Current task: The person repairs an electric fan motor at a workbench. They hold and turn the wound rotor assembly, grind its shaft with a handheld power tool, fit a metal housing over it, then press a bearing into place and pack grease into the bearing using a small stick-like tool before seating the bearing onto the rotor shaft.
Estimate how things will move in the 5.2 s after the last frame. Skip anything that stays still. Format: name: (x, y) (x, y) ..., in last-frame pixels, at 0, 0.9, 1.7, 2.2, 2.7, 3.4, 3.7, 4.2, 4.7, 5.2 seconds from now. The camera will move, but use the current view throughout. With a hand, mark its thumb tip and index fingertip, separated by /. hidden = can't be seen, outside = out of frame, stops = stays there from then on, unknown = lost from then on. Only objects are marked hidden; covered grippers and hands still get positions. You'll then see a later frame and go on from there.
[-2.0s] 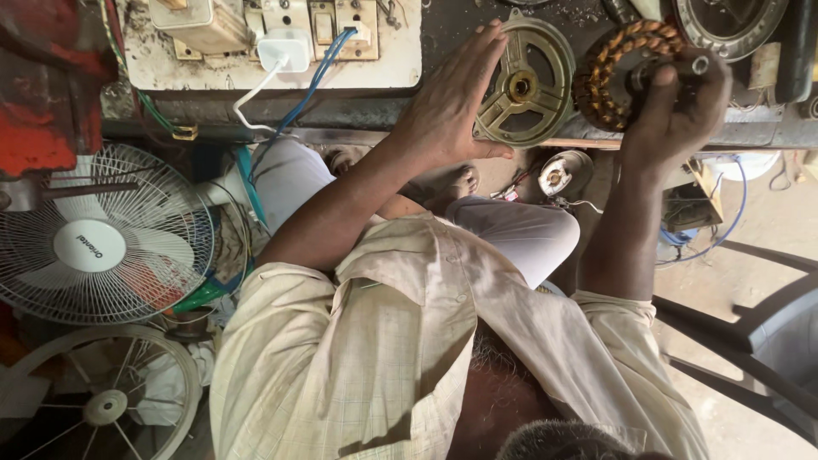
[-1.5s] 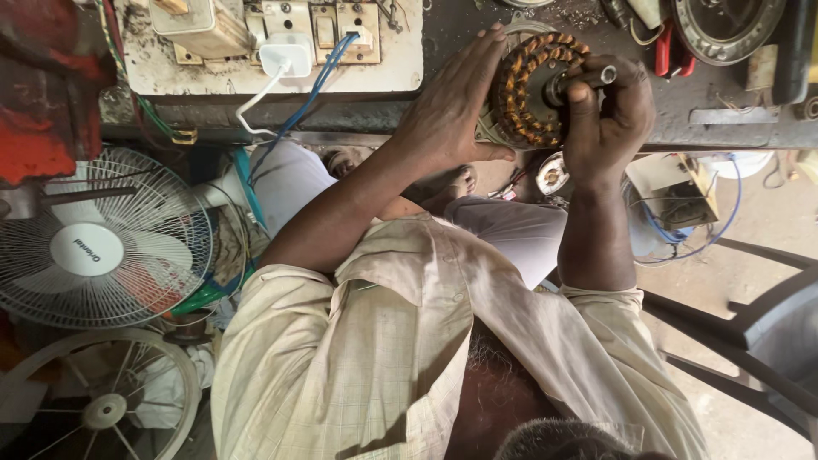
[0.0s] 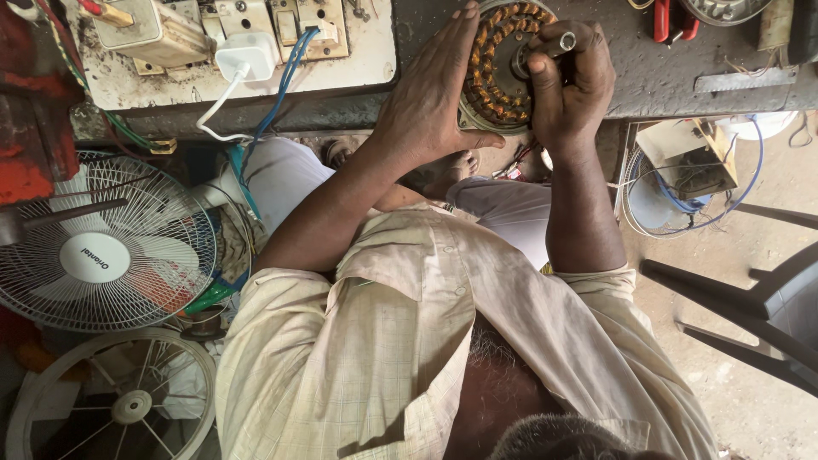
metal housing ring: hidden outside outside outside outside (582, 52) (539, 54) (530, 57) (523, 61) (522, 69)
left hand: (500, 150)/(465, 12) (491, 146)/(458, 6) (485, 144)/(449, 7) (491, 136)/outside (502, 132)/outside (504, 137)/outside (500, 133)/outside (499, 139)/outside (501, 136)/(467, 7) (491, 138)/(465, 8)
right hand: (529, 51)/(549, 33) (564, 63)/outside (612, 71)/(601, 9) (615, 2)/outside outside (595, 111)/(595, 103) (556, 117)/(558, 100) (548, 120)/(549, 102) (535, 129)/(554, 92) (513, 147)/(591, 36)

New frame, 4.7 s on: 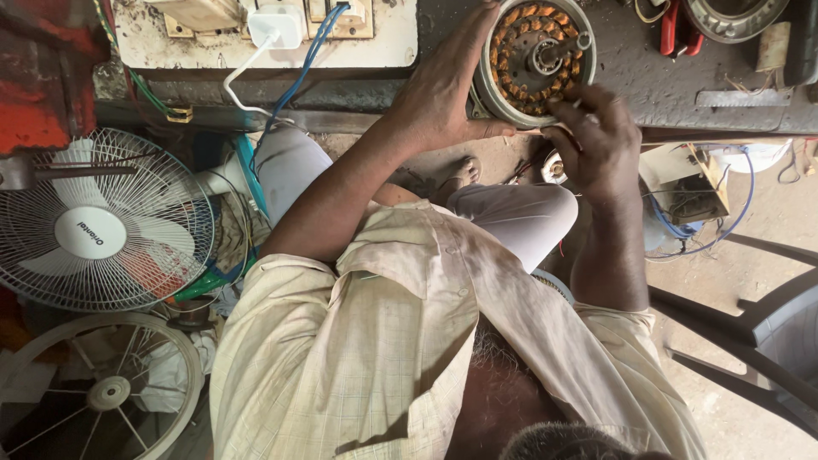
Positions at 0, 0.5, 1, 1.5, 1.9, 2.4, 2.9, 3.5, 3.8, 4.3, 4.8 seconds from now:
left hand: (509, 136)/(485, 8) (500, 137)/(485, 6) (494, 137)/(479, 9) (492, 137)/(479, 11) (492, 139)/(478, 16) (489, 139)/(477, 15) (485, 135)/(487, 36) (485, 133)/(477, 28) (486, 135)/(478, 20) (485, 136)/(479, 20) (486, 122)/(489, 23)
right hand: (542, 132)/(562, 96) (520, 147)/(601, 44) (510, 141)/(588, 46) (509, 145)/(586, 48) (523, 146)/(591, 54) (524, 149)/(587, 55) (533, 145)/(586, 57) (529, 127)/(576, 57) (533, 127)/(577, 56) (533, 126)/(581, 49) (772, 61)/outside

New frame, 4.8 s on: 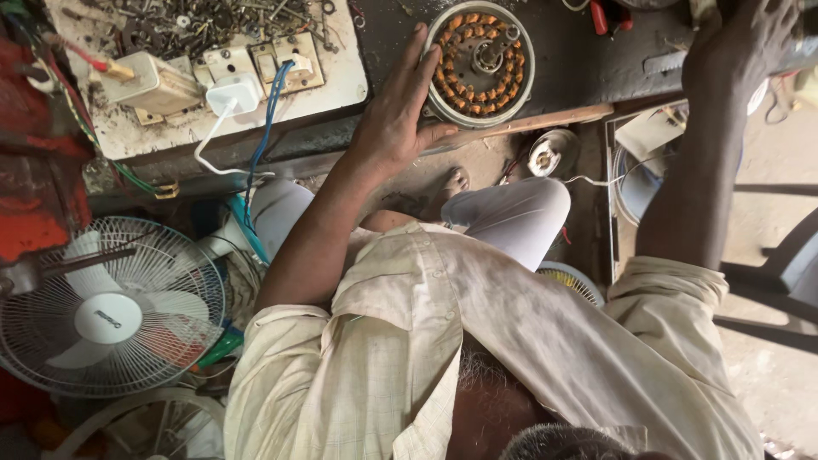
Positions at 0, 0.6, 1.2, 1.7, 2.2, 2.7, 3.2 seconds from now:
metal housing ring: (479, 64) (479, 64) (481, 69) (486, 68) (482, 69) (480, 71) (485, 80)
black-handled hammer: hidden (717, 10) (573, 88) (555, 44) (550, 48) (528, 44) (560, 144)
left hand: (456, 133)/(434, 45) (456, 132)/(434, 43) (456, 140)/(431, 53) (486, 138)/(463, 48) (483, 128)/(445, 22) (476, 127)/(427, 19) (478, 150)/(439, 30)
right hand: (715, 16)/outside outside (579, 153)/(595, 114) (562, 82)/(572, 42) (561, 77)/(581, 33) (529, 49)/(528, 42) (576, 186)/(585, 146)

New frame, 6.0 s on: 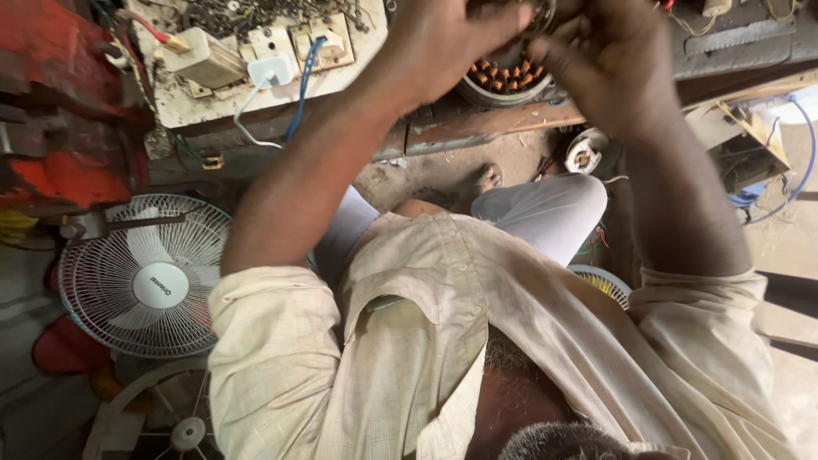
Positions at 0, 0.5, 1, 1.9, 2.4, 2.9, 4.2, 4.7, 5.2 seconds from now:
steel ball bearing: (538, 15) (492, 76) (495, 142) (507, 101) (486, 129) (472, 141) (525, 88) (536, 72) (534, 75)
left hand: (519, 22)/(523, 4) (488, 87)/(486, 22) (491, 147)/(520, 73) (506, 106)/(508, 17) (481, 142)/(521, 56) (470, 149)/(506, 70) (529, 91)/(546, 3) (538, 77)/outside (534, 78)/(526, 3)
right hand: (534, 44)/(540, 13) (494, 105)/(496, 75) (498, 167)/(477, 122) (498, 115)/(514, 78) (509, 167)/(493, 134) (498, 170)/(484, 147) (525, 119)/(531, 70) (522, 100)/(560, 45) (523, 74)/(570, 43)

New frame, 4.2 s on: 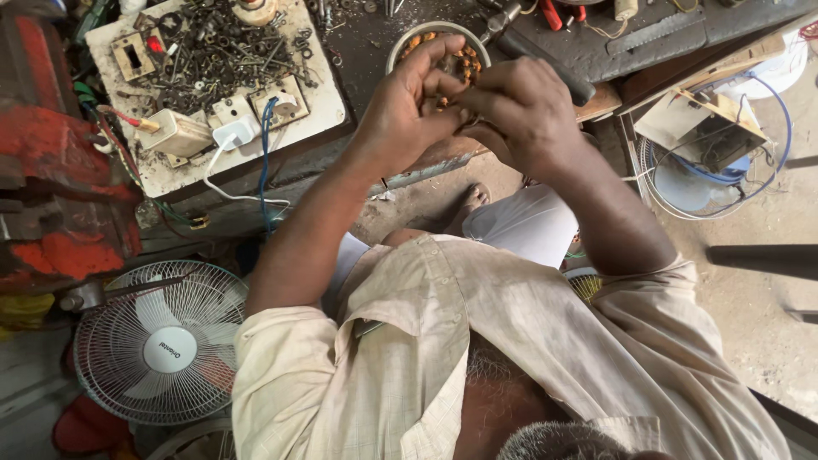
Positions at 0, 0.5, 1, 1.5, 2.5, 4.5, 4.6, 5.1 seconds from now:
steel ball bearing: (465, 112) (472, 96) (471, 100) (469, 97) (452, 143) (362, 163) (359, 161) (359, 125)
left hand: (467, 114)/(463, 39) (473, 101)/(464, 34) (470, 102)/(449, 42) (468, 125)/(436, 61) (442, 146)/(453, 141) (345, 172)/(362, 154) (338, 167)/(360, 147) (334, 141)/(351, 123)
right hand: (470, 139)/(460, 96) (464, 123)/(479, 71) (460, 101)/(487, 68) (468, 115)/(476, 76) (450, 169)/(451, 124) unknown

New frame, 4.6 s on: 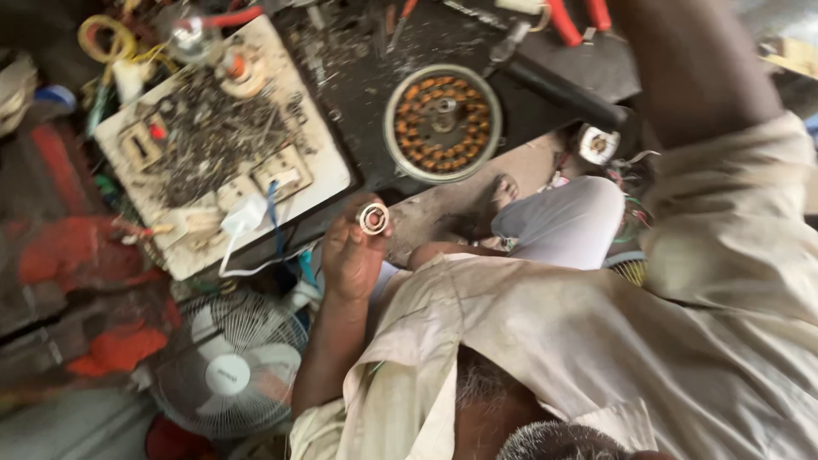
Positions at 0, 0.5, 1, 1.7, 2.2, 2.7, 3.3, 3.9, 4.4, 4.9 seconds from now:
steel ball bearing: (373, 218) (366, 198) (343, 191) (325, 201) (330, 196) (328, 186) (332, 181) (341, 177) (342, 185) (345, 186)
small green-handled screwdriver: hidden hidden (559, 132) (373, 233) (374, 225) (369, 214) (376, 205) (373, 196) (379, 202) (386, 194)
left hand: (353, 231)/(372, 201) (343, 217)/(358, 197) (326, 210)/(337, 190) (321, 228)/(322, 201) (337, 219)/(332, 200) (329, 214)/(328, 188) (327, 206)/(334, 183) (329, 198)/(341, 175) (320, 201)/(346, 191) (310, 188)/(347, 195)

